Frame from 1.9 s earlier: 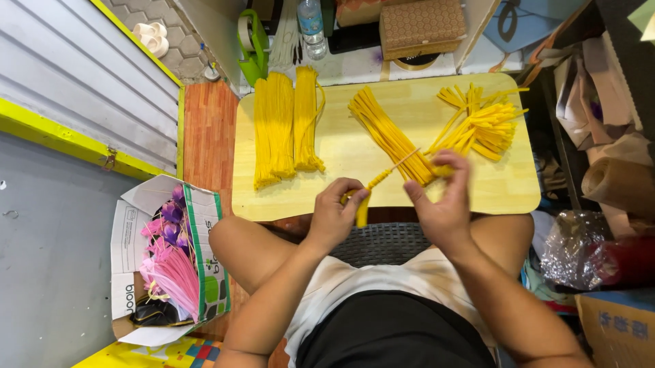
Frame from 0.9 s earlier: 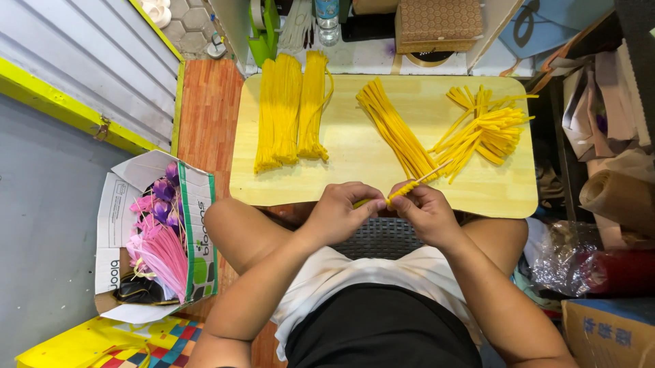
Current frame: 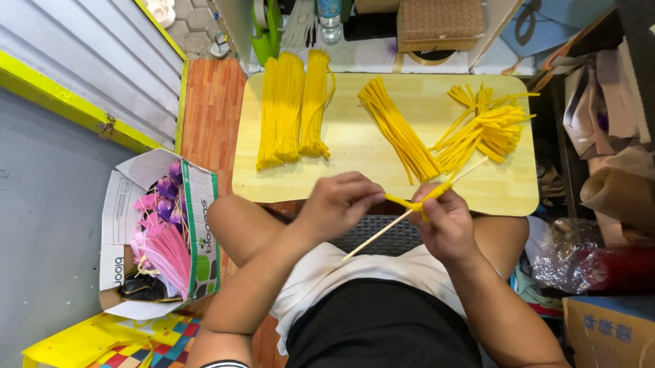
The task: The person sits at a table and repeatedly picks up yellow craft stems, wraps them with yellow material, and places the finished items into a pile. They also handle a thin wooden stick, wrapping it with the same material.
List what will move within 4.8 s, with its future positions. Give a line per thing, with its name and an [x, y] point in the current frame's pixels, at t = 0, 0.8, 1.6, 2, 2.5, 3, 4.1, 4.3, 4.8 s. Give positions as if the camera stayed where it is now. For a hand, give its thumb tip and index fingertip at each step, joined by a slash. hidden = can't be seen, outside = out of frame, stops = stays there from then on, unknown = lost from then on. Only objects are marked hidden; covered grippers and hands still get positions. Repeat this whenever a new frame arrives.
thin wooden stick: [416, 208] [423, 202] [414, 170] [410, 187] [413, 193] [402, 177] [390, 211] [385, 181] [383, 233]
yellow pipe cleaner piece with tassel: [420, 204] [419, 205] [408, 172] [407, 189] [415, 195] [401, 186] [390, 224] [388, 196] [394, 240]
left hand: [380, 195]/[384, 195] [392, 221]/[395, 219] [392, 195]/[398, 195] [380, 201]/[385, 198] [390, 189]/[395, 196] [378, 191]/[372, 193] [379, 213]/[382, 223] [375, 179]/[377, 188] [376, 233]/[370, 243]
right hand: [427, 198]/[417, 197] [411, 205]/[412, 206] [411, 168]/[409, 170] [416, 178]/[410, 180] [406, 191]/[410, 189] [415, 192]/[424, 194] [394, 212]/[389, 214] [392, 184]/[392, 190] [389, 232]/[384, 232]

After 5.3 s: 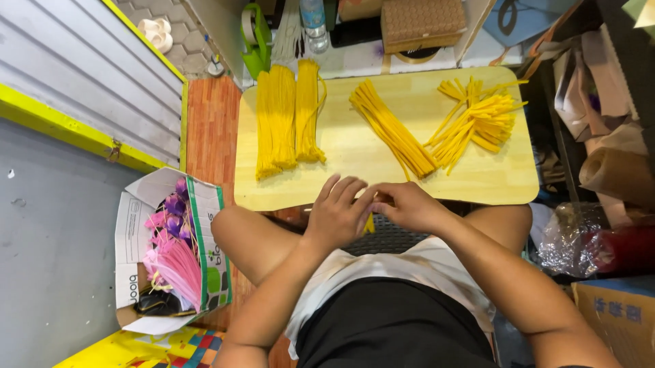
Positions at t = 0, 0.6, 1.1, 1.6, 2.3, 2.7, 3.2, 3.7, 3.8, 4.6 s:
thin wooden stick: [375, 199] [358, 209] [395, 218] [556, 123] [467, 72] [468, 65] [422, 119] [475, 99] [434, 124] [429, 106]
yellow pipe cleaner piece with tassel: [369, 220] [358, 233] [349, 243] [354, 171] [347, 159] stops
yellow pipe cleaner piece with tassel: [454, 93] [454, 93] [454, 93] [454, 93] [454, 93] [449, 89] [395, 159] [380, 198] [380, 199] [383, 209]
left hand: [374, 204]/[377, 187] [369, 213]/[371, 206] [359, 223]/[364, 217] [347, 145]/[348, 156] [320, 201]/[322, 199] [306, 210]/[308, 208] [366, 185]/[360, 176] [378, 186]/[377, 184] [378, 189]/[378, 185] [381, 195]/[383, 192]
right hand: [373, 207]/[367, 198] [384, 209]/[389, 216] [401, 220]/[408, 224] [528, 178]/[527, 173] [454, 108]/[474, 98] [454, 108]/[471, 100] [431, 163]/[448, 156] [491, 146]/[473, 164] [461, 168]/[450, 153] [451, 159]/[446, 155]

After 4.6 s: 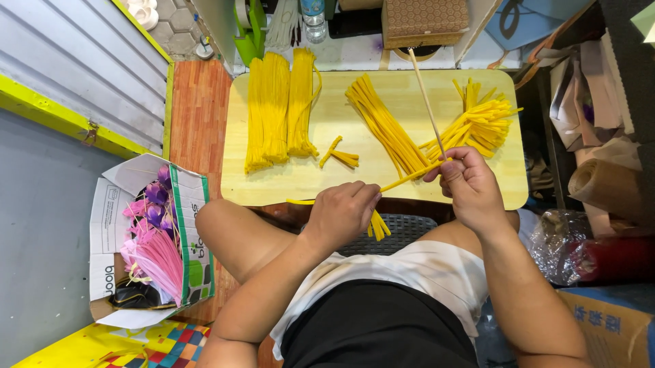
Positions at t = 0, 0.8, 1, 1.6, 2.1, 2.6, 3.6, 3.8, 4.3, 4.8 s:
thin wooden stick: [428, 105] [396, 133] [409, 156] [363, 237] [352, 244] [392, 193] [353, 222] [350, 181] [357, 202] [376, 222]
yellow pipe cleaner piece with tassel: [377, 210] [368, 200] [383, 189] [368, 204] [370, 210] [379, 202] [385, 210] [372, 188] [371, 215] [380, 221]
left hand: [375, 195]/[376, 192] [367, 192]/[367, 191] [377, 197]/[373, 195] [349, 191]/[344, 189] [352, 201]/[352, 197] [365, 217]/[361, 211] [374, 222]/[370, 218] [359, 203]/[357, 200] [366, 211]/[371, 211] [363, 226]/[356, 225]
right hand: [447, 161]/[442, 156] [442, 159]/[445, 162] [438, 176]/[428, 177] [409, 218]/[409, 224] [406, 221]/[405, 223] [406, 192]/[406, 197] [408, 202]/[406, 209] [395, 195]/[391, 193] [398, 194]/[394, 198] [401, 208]/[395, 217]

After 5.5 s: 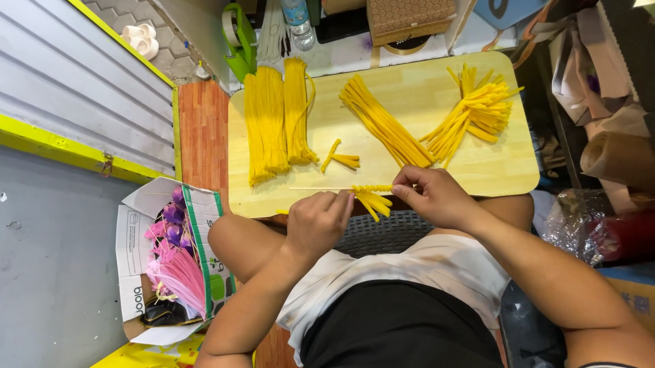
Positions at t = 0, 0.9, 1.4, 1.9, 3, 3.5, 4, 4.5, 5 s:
thin wooden stick: [350, 188] [385, 167] [386, 163] [409, 164] [413, 173] [419, 173] [413, 161] [400, 164] [392, 185]
yellow pipe cleaner piece with tassel: [370, 198] [373, 182] [377, 191] [388, 184] [397, 186] [403, 190] [395, 171] [391, 179] [389, 197]
left hand: [350, 197]/[347, 194] [347, 191]/[347, 190] [356, 195]/[356, 192] [386, 213]/[388, 211] [395, 227]/[397, 228] [395, 225]/[401, 228] [383, 199]/[388, 204] [369, 189]/[372, 188] [359, 201]/[362, 205]
right hand: [394, 189]/[392, 191] [376, 194]/[389, 179] [362, 182]/[360, 182] [389, 172]/[385, 173] [397, 181]/[393, 182] [414, 173]/[406, 177] [396, 166]/[393, 168] [392, 162]/[384, 169] [391, 182]/[384, 185]

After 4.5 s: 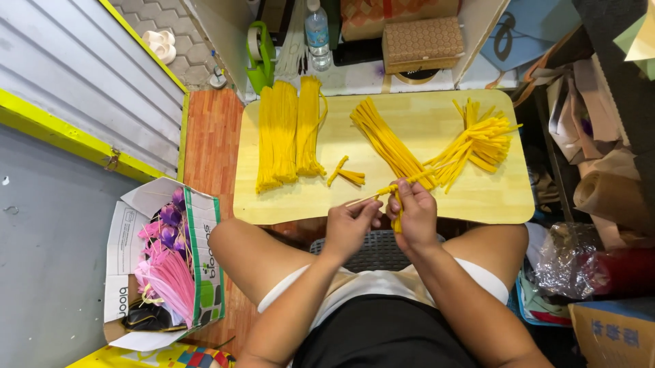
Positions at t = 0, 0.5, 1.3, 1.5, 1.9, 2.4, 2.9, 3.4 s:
thin wooden stick: [409, 181] [401, 200] [402, 193] [409, 193] [403, 200] [382, 210] [382, 218] [384, 226]
yellow pipe cleaner piece with tassel: [399, 194] [397, 211] [396, 208] [397, 204] [388, 209] [365, 217] [372, 226] [378, 234]
left hand: [378, 203]/[380, 202] [368, 212]/[371, 216] [365, 216]/[373, 218] [363, 206]/[371, 204] [352, 197]/[364, 211] [336, 200]/[348, 214] [342, 217]/[342, 213] [361, 229]/[360, 228]
right hand: [402, 179]/[394, 185] [400, 197]/[392, 200] [399, 191]/[394, 195] [404, 191]/[400, 195] [392, 199]/[386, 198] [412, 215]/[408, 210] [420, 222]/[412, 220] [406, 230]/[405, 234]

